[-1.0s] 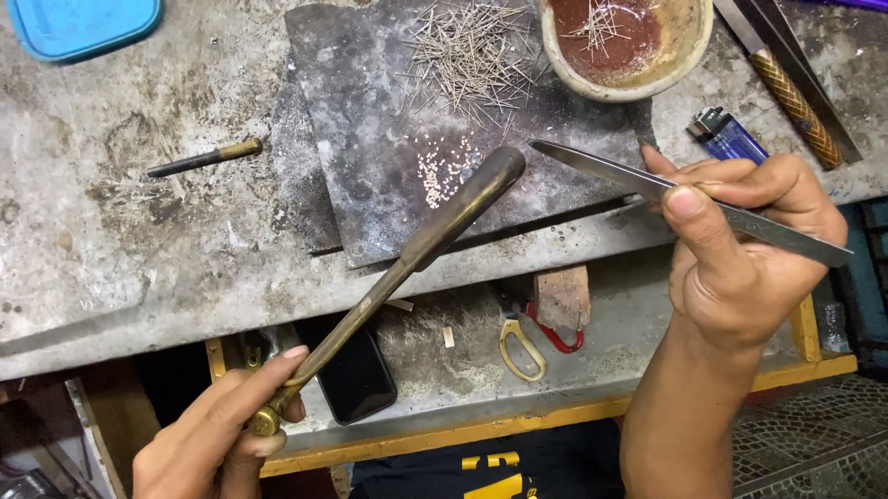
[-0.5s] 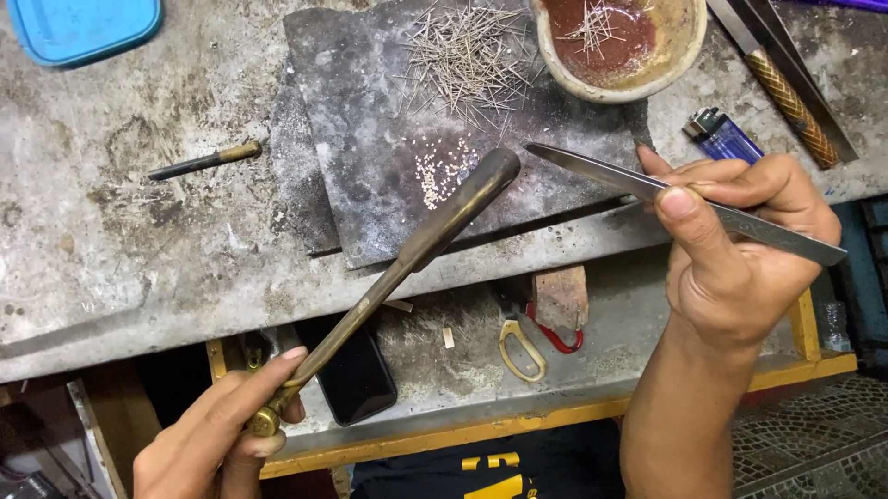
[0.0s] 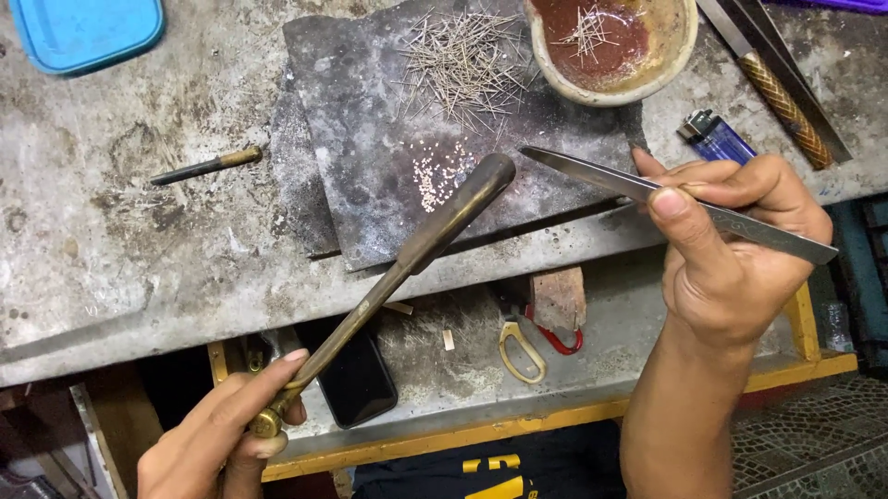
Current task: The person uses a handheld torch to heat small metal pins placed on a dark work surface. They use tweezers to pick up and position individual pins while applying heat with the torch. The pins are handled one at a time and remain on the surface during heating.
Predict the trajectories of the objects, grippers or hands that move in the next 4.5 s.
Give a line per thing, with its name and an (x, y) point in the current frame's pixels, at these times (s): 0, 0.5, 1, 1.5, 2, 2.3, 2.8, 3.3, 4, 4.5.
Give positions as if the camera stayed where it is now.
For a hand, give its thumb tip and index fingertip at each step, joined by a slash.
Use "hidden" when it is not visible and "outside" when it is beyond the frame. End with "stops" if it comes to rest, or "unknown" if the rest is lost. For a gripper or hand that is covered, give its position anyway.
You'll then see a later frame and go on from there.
brass handheld torch: (391, 279) (389, 279) (384, 279) (387, 287) (389, 295) (377, 298) (285, 282) (313, 293) (380, 305) (393, 313)
large steel tweezers: (680, 204) (681, 203) (682, 203) (687, 204) (688, 207) (691, 208) (790, 144) (670, 267) (687, 282) (707, 221)
left hand: (264, 420)/(298, 353) (263, 419)/(297, 354) (257, 419)/(297, 358) (258, 437)/(294, 365) (254, 453)/(295, 374) (241, 455)/(283, 383) (223, 477)/(217, 388) (248, 474)/(241, 387) (250, 460)/(299, 377) (271, 469)/(309, 381)
right hand: (666, 186)/(702, 202) (666, 188)/(703, 203) (667, 186)/(703, 202) (675, 190)/(708, 207) (678, 194)/(712, 212) (684, 192)/(718, 212) (764, 109)/(808, 133) (615, 236)/(666, 256) (683, 277)/(729, 285) (700, 205)/(735, 231)

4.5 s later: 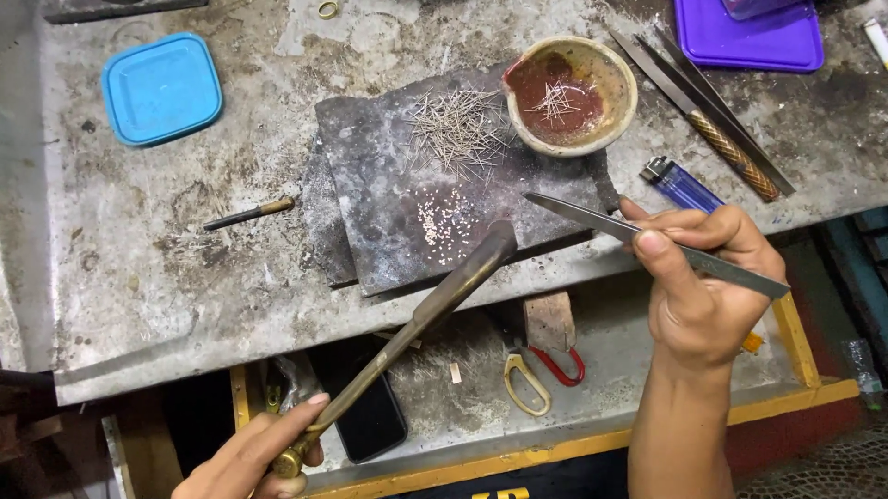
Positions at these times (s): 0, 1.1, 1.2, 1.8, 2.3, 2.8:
brass handheld torch: (402, 337) (396, 314) stops
large steel tweezers: (658, 244) (633, 227) stops
left hand: (293, 481)/(329, 396) (286, 435)/(319, 381) (285, 430)/(321, 380) (290, 432)/(321, 373) (290, 427)/(322, 372) (288, 425)/(321, 371)
right hand: (649, 231)/(681, 251) (621, 212)/(653, 227) stops

